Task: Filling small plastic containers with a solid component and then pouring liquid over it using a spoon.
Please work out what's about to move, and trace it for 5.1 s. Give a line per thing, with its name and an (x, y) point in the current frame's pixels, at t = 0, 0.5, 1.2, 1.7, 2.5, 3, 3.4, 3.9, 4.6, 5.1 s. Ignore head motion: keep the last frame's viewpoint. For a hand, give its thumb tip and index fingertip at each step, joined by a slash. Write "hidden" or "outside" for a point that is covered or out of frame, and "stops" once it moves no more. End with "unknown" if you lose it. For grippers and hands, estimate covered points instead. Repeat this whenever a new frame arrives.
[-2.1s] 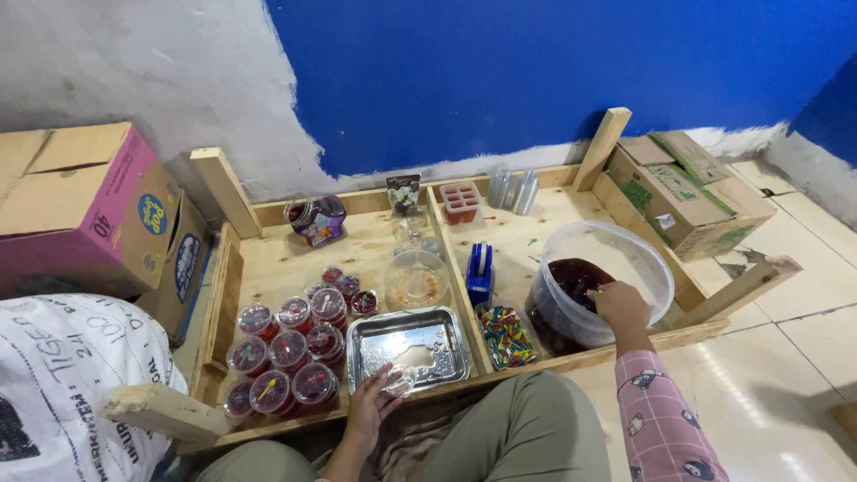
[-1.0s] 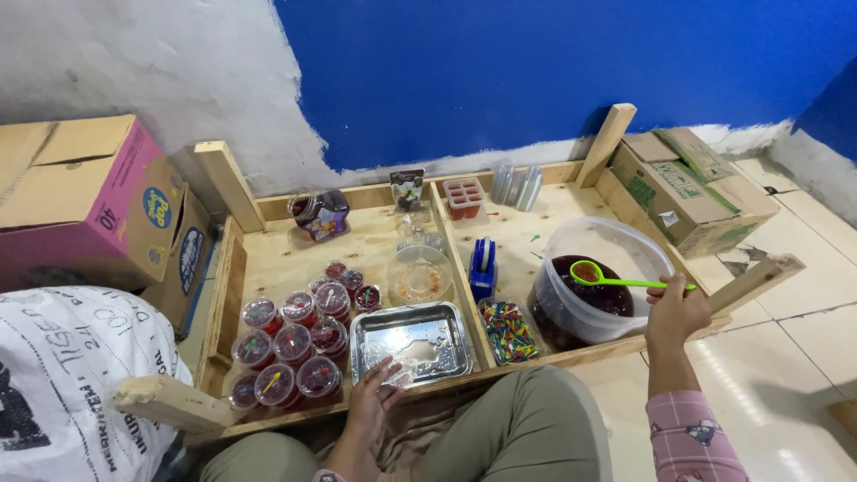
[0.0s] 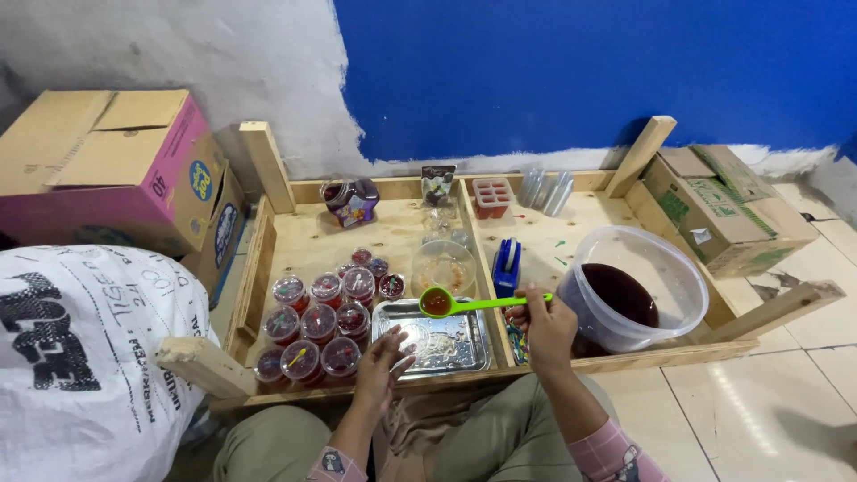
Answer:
green plastic ladle: (475, 304) (458, 320) (448, 330) (435, 340) (581, 279) (638, 298) (632, 312) (654, 289) (521, 305) (464, 333)
right hand: (534, 288)/(518, 294) (506, 312)/(492, 317) (484, 344)/(482, 337) (463, 382)/(462, 367) (635, 314)/(623, 303) (646, 305)/(649, 298) (665, 307)/(652, 307) (718, 297)/(699, 293) (591, 299)/(571, 300) (519, 330)/(501, 327)

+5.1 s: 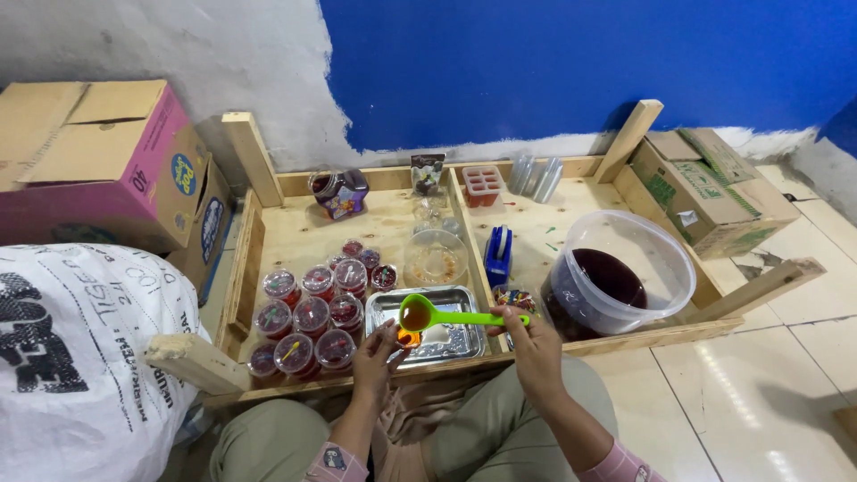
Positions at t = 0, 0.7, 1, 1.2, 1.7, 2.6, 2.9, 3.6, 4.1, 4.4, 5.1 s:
green plastic ladle: (455, 317) (452, 311) (449, 308) (446, 315) (489, 295) (446, 340) (443, 344) (415, 344) stops
small clear lidded cup: (408, 336) (408, 334) (408, 334) (408, 333) (409, 334) (418, 345) (419, 345) (426, 351) (429, 348) (434, 348) (439, 343)
left hand: (392, 330)/(394, 321) (390, 332)/(394, 322) (391, 333)/(392, 321) (391, 332)/(393, 321) (394, 332)/(396, 322) (404, 339)/(406, 330) (403, 340)/(406, 330) (411, 343)/(415, 334) (404, 338)/(421, 330) (424, 353)/(425, 340) (427, 353)/(423, 344)
right hand: (509, 312)/(491, 310) (492, 335)/(484, 323) (485, 351)/(482, 336) (478, 364)/(474, 351) (544, 299)/(527, 295) (467, 345)/(468, 317) (461, 340)/(461, 330) (443, 346)/(430, 339) (446, 345)/(435, 333) (451, 338)/(437, 334) (451, 340)/(444, 330)

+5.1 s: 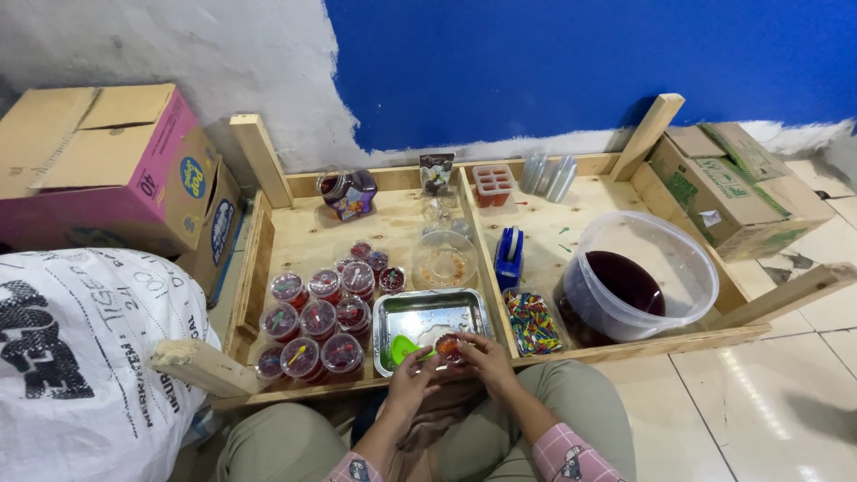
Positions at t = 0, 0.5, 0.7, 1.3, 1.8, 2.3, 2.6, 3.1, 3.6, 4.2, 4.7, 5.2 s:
small clear lidded cup: (449, 348) (443, 352) (443, 351) (437, 353) (438, 351) (434, 356) (436, 358) (437, 366) (438, 367) (437, 368) (425, 362) (428, 361)
left hand: (436, 358)/(432, 349) (433, 361)/(437, 356) (433, 357)/(425, 336) (426, 355)/(428, 337) (427, 349)/(427, 332) (421, 343)/(429, 337) (424, 344)/(433, 335) (424, 351)/(433, 353) (426, 350)/(434, 348) (423, 351)/(432, 350) (412, 346)/(424, 344) (414, 348)/(428, 345)
right hand: (461, 345)/(454, 334) (452, 356)/(448, 337) (452, 354)/(450, 337) (446, 359)/(436, 335) (448, 333)/(431, 328) (439, 345)/(428, 335) (438, 350)/(432, 332) (446, 341)/(439, 354) (444, 348)/(446, 362) (440, 351)/(450, 367) (430, 362)/(443, 379) (433, 360)/(446, 375)

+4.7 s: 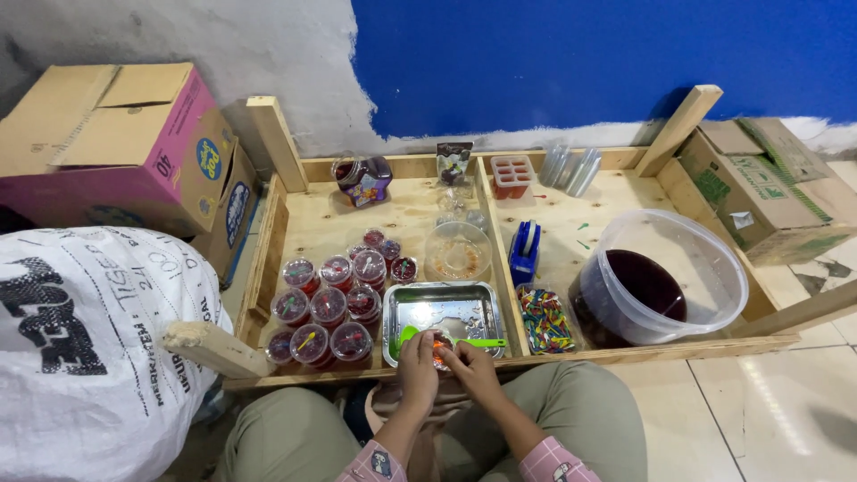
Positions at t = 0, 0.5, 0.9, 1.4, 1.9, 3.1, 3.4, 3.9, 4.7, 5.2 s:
tiny green plastic spoon: hidden hidden hidden hidden hidden hidden hidden hidden (458, 325) (439, 332)
left hand: (426, 336)/(439, 334) (429, 338)/(443, 336) (427, 328)/(427, 342) (438, 335)/(432, 353) (432, 335)/(432, 355) (426, 328)/(437, 317) (426, 326)/(439, 317) (425, 328)/(438, 319) (425, 330)/(432, 317) (441, 336)/(435, 324)
right hand: (444, 352)/(456, 369) (447, 351)/(460, 366) (459, 339)/(468, 356) (459, 340)/(465, 356) (455, 345)/(459, 357) (552, 325)/(551, 321) (546, 329)/(545, 327) (549, 324)/(558, 324) (462, 329)/(463, 332) (453, 340)/(458, 347)

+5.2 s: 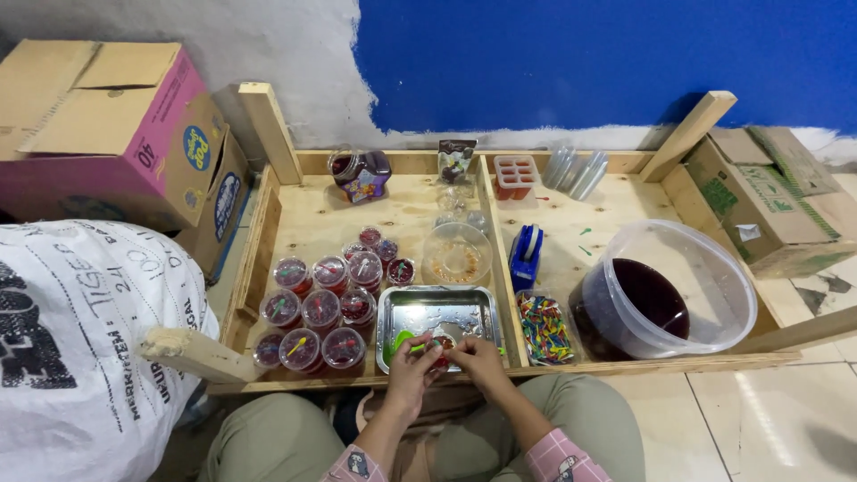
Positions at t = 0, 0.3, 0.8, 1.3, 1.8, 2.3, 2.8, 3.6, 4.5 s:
right hand: (449, 353)/(454, 360) (446, 360)/(456, 367) (479, 317)/(486, 324) (529, 277)/(533, 274) (530, 273)/(528, 275) (529, 273)/(528, 275) (526, 285)/(526, 292) (478, 290)/(484, 296) (444, 350)/(446, 350)

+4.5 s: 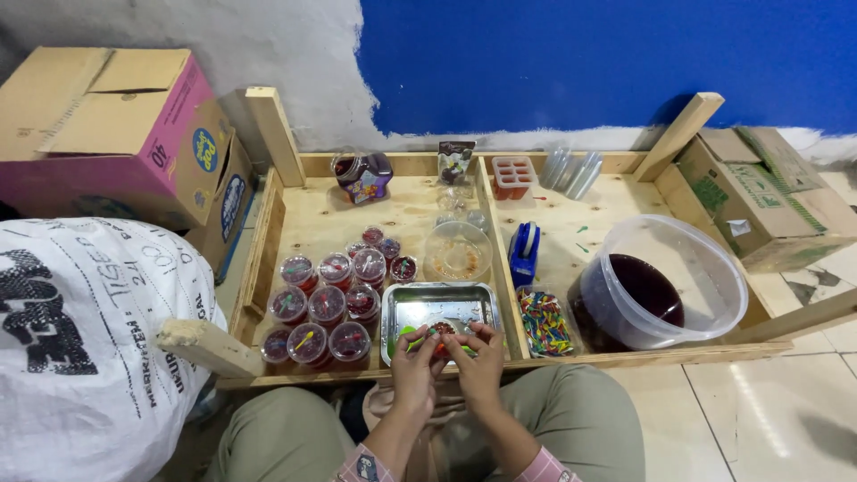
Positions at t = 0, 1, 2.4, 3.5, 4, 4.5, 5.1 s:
small clear lidded cup: (442, 339) (443, 337) (411, 279) (367, 220) stops
tiny green plastic spoon: (439, 333) (442, 331) (409, 275) (366, 217) stops
small empty clear cup: (445, 219) (445, 219) (445, 219) (445, 219) (445, 219) (445, 219) (426, 201)
left hand: (435, 339)/(426, 330) (439, 344)/(425, 333) (399, 298)/(399, 281) (391, 276)/(406, 263) (393, 277)/(408, 265) (394, 282)/(410, 271) (400, 291)/(417, 278)
right hand: (446, 340)/(448, 341) (446, 345)/(462, 326) (429, 282)/(425, 281) (381, 228)/(381, 226) (403, 205)/(407, 199) (441, 211)/(440, 200) (424, 203)/(418, 198)

